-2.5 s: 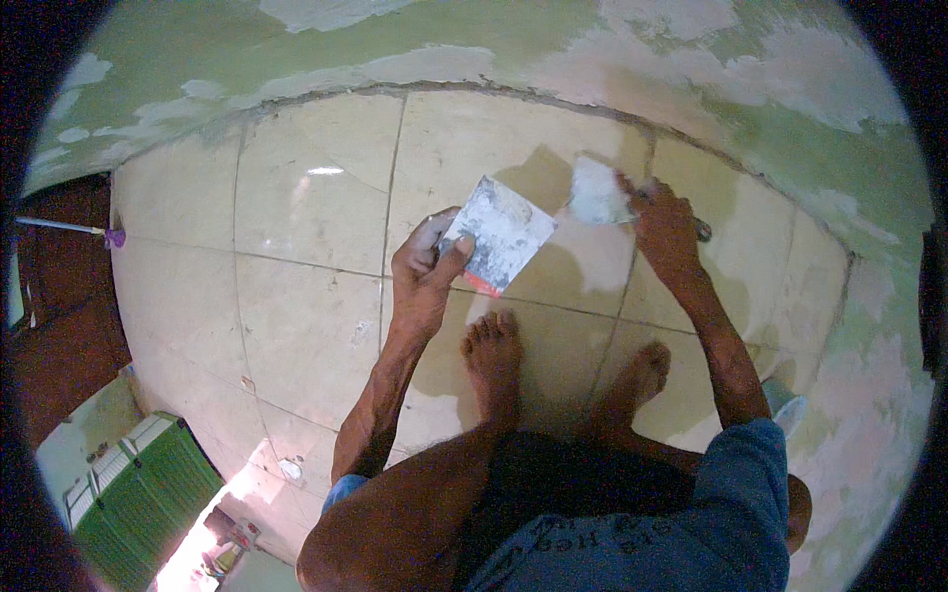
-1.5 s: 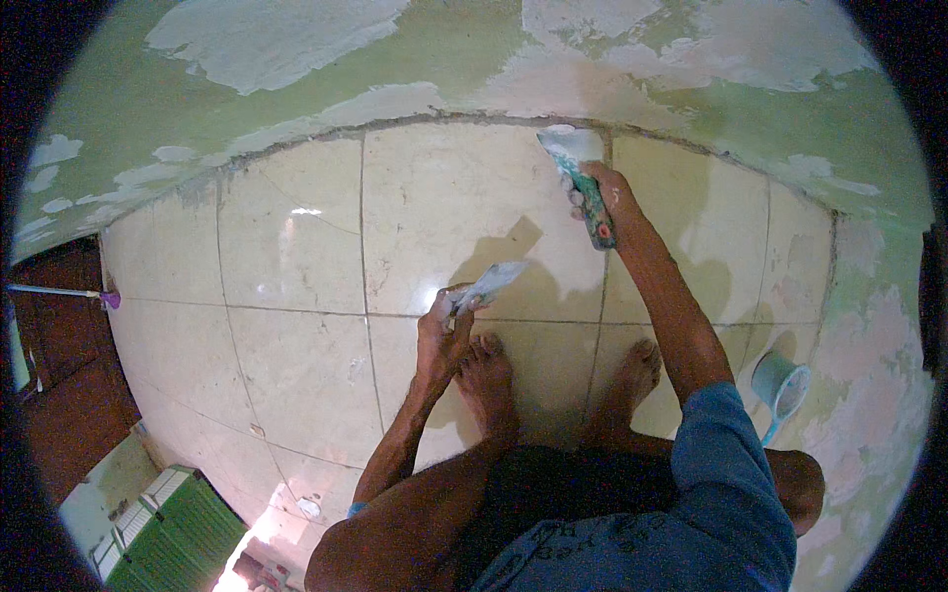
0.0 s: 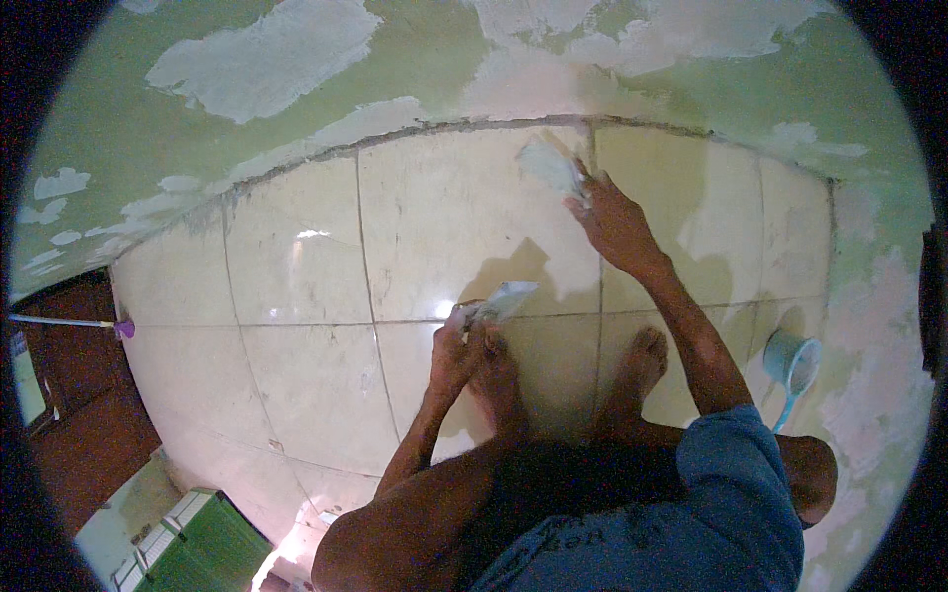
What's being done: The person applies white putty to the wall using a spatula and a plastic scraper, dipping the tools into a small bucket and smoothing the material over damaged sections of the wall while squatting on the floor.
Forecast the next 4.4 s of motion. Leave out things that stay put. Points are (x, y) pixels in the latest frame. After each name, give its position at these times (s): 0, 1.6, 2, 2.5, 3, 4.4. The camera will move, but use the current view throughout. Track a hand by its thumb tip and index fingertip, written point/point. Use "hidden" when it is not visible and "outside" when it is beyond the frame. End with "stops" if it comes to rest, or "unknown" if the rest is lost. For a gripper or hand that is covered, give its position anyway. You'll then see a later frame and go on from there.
metal spatula with green handle: (563, 173) (658, 127) (538, 123) (643, 123) (603, 130) (456, 220)
rectangular scraper with red edge: (501, 303) (472, 319) (483, 310) (469, 313) (486, 304) (484, 280)
left hand: (482, 321)/(478, 305) (460, 337)/(456, 324) (466, 329)/(463, 316) (454, 334)/(451, 321) (473, 323)/(466, 309) (462, 284)/(479, 261)
right hand: (570, 206)/(580, 162) (665, 150)/(676, 134) (553, 137)/(558, 114) (654, 140)/(666, 125) (616, 144)/(625, 127) (486, 232)/(481, 225)

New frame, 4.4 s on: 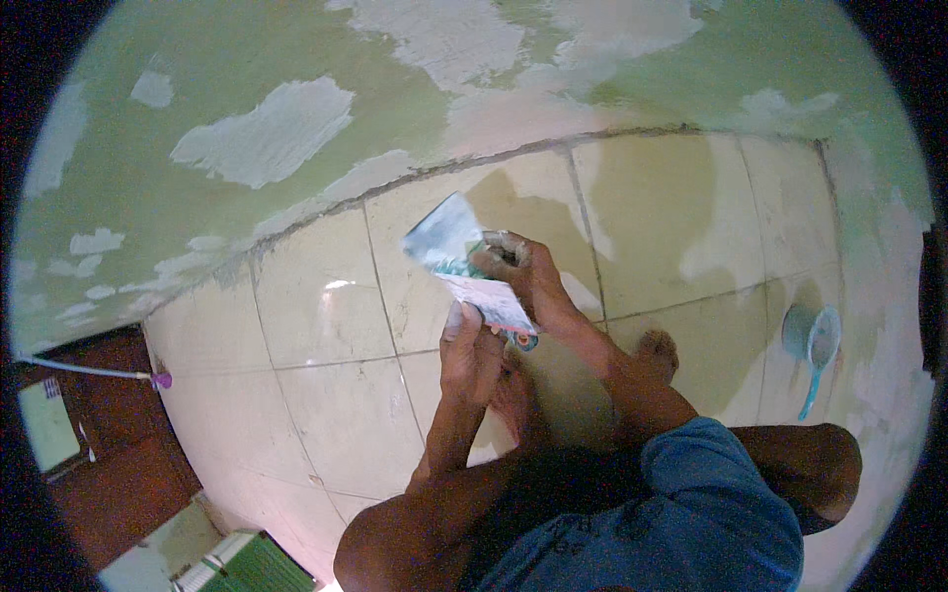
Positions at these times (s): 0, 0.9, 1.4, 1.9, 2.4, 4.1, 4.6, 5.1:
metal spatula with green handle: (456, 252) (301, 254) (270, 279) (309, 247) (303, 227) (324, 224) (312, 221) (303, 213)
rectangular scraper with red edge: (486, 300) (566, 181) (564, 163) (544, 143) (518, 164) (483, 150) (485, 161) (519, 161)
left hand: (466, 305)/(480, 284) (331, 315)/(336, 301) (246, 371)/(257, 341) (262, 315)/(295, 296) (259, 294)/(293, 276) (267, 297)/(304, 275) (260, 303)/(297, 279) (260, 301)/(291, 269)
right hand: (482, 258)/(479, 253) (573, 193)/(576, 190) (556, 171)/(562, 170) (519, 142)/(542, 141) (498, 168)/(511, 166) (470, 154)/(503, 137) (468, 172)/(494, 154) (489, 159)/(508, 150)

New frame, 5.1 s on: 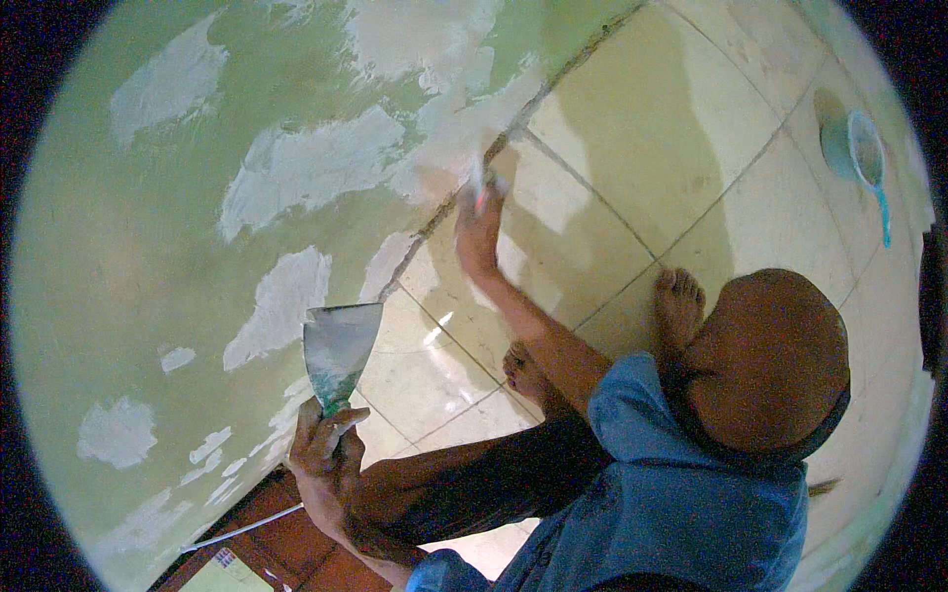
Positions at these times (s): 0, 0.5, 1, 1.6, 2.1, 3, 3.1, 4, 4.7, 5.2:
metal spatula with green handle: (338, 364) (339, 369) (338, 376) (355, 364) (340, 344) (367, 348) (350, 340) (333, 329) (363, 299) (355, 317)
rectangular scraper with red edge: (478, 178) (533, 132) (496, 160) (442, 186) (468, 154) (466, 183) (488, 157) (465, 211) (460, 226) (484, 185)
left hand: (351, 439)/(356, 411) (353, 440)/(353, 414) (346, 449)/(354, 424) (358, 431)/(339, 405) (355, 402)/(321, 369) (358, 404)/(376, 376) (352, 396)/(367, 369) (367, 382)/(319, 347) (383, 373)/(364, 317) (366, 378)/(338, 324)
right hand: (452, 197)/(462, 174) (510, 143)/(521, 136) (479, 177)/(490, 164) (428, 212)/(432, 201) (481, 171)/(475, 148) (465, 214)/(434, 207) (481, 184)/(454, 163) (492, 217)/(472, 180) (510, 214)/(474, 207) (514, 187)/(466, 162)

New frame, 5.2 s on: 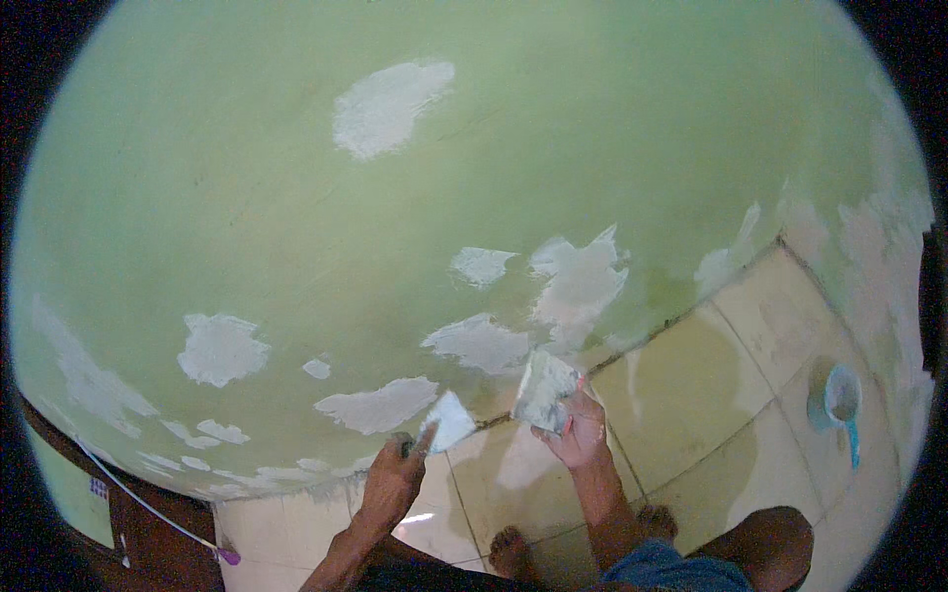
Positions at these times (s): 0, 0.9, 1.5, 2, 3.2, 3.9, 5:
metal spatula with green handle: (440, 426) (462, 441) (447, 460) (427, 468) (422, 475) (425, 488) (445, 493)
rectangular scraper with red edge: (547, 392) (618, 331) (661, 129) (690, 105) (650, 154) (652, 191) (608, 210)
left hand: (417, 465)/(432, 422) (436, 476)/(453, 435) (415, 487)/(430, 455) (396, 487)/(409, 463) (395, 501)/(410, 473) (397, 516)/(411, 486) (414, 522)/(427, 491)
right hand: (561, 398)/(542, 378) (614, 350)/(619, 329) (677, 153)/(644, 120) (699, 129)/(666, 87) (672, 190)/(634, 154) (665, 224)/(624, 188) (640, 251)/(594, 218)

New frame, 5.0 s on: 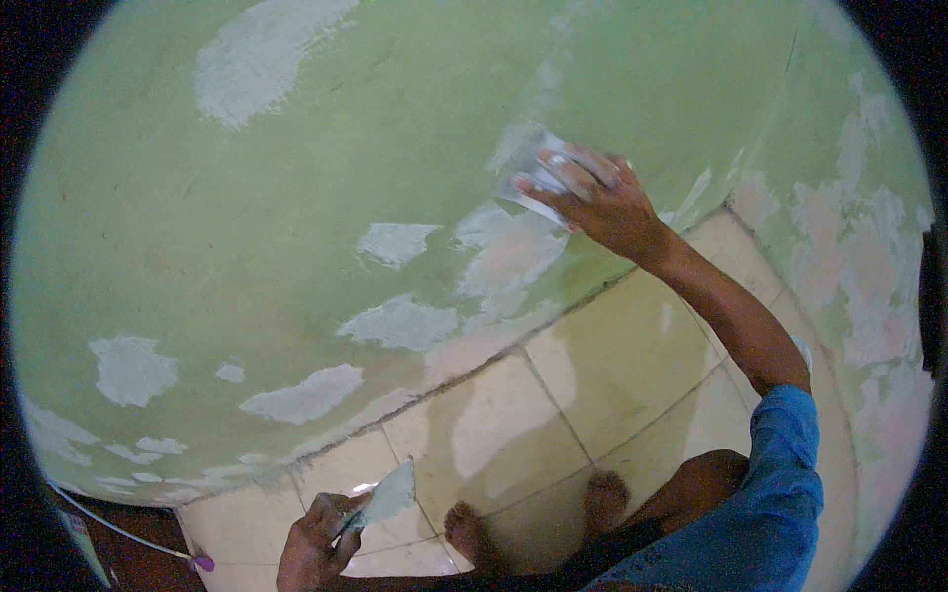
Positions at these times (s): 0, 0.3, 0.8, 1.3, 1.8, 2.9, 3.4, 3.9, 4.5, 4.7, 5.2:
metal spatula with green handle: (381, 500) (375, 504) (380, 489) (378, 482) (435, 377) (429, 374) (484, 350) (567, 361) (594, 377) (587, 370) (579, 380)
rectangular scraper with red edge: (542, 176) (531, 183) (620, 75) (672, 63) (603, 318) (672, 367) (768, 367) (710, 399) (664, 423) (632, 417) hidden
small blue bucket with handle: (801, 352) (801, 352) (801, 352) (801, 352) (801, 352) (801, 352) (758, 352) (712, 378) (631, 434) (619, 439) (619, 439)
left hand: (355, 535)/(362, 502) (354, 539)/(360, 507) (351, 519)/(360, 503) (353, 509)/(356, 490) (416, 394)/(430, 407) (422, 401)/(424, 394) (487, 391)/(480, 392) (581, 383)/(580, 381) (599, 408)/(598, 394) (599, 402)/(597, 389) (585, 410)/(585, 396)
right hand: (577, 222)/(526, 187) (564, 226)/(515, 193) (631, 113)/(602, 66) (680, 87)/(658, 36) (579, 333)/(566, 296) (684, 374)/(675, 375) (771, 376)/(769, 373) (715, 414)/(708, 409) (663, 438)/(658, 433) (639, 428)/(646, 415) (594, 426)/(595, 423)

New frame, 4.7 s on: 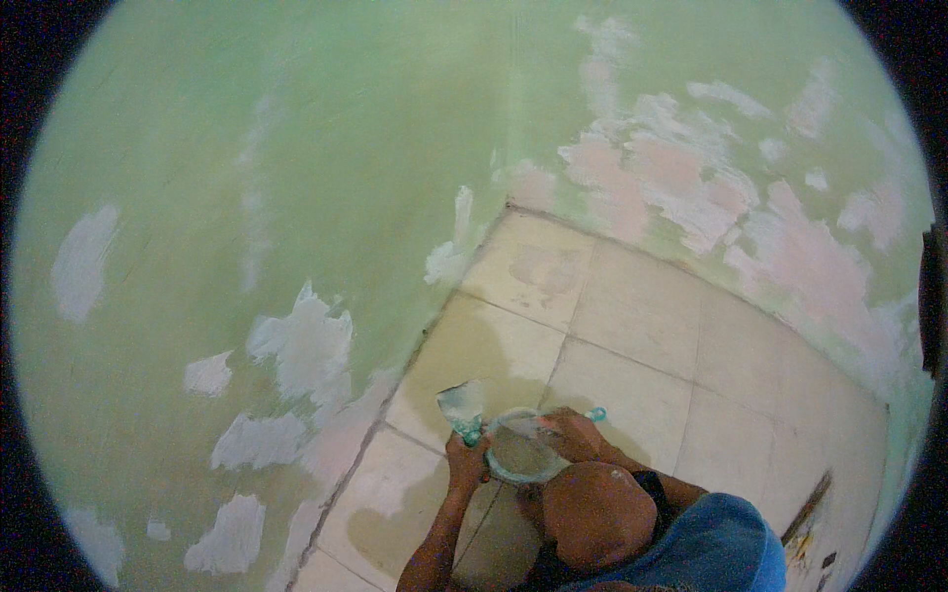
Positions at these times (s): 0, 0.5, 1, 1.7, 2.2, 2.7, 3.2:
metal spatula with green handle: (465, 413) (463, 425) (466, 425) (459, 425) (442, 408) (455, 426) (449, 416)
rectangular scraper with red edge: (530, 429) hidden hidden hidden (557, 354) (521, 393) (535, 333)
left hand: (492, 434)/(484, 423) (485, 447)/(477, 435) (485, 447)/(476, 435) (486, 448)/(478, 437) (447, 416)/(448, 413) (460, 434)/(465, 426) (457, 431)/(454, 413)
right hand: (543, 435)/(543, 420) (506, 454)/(505, 451) (508, 467)/(506, 463) (509, 474)/(509, 465) (564, 376)/(564, 361) (523, 392)/(518, 386) (550, 347)/(530, 327)

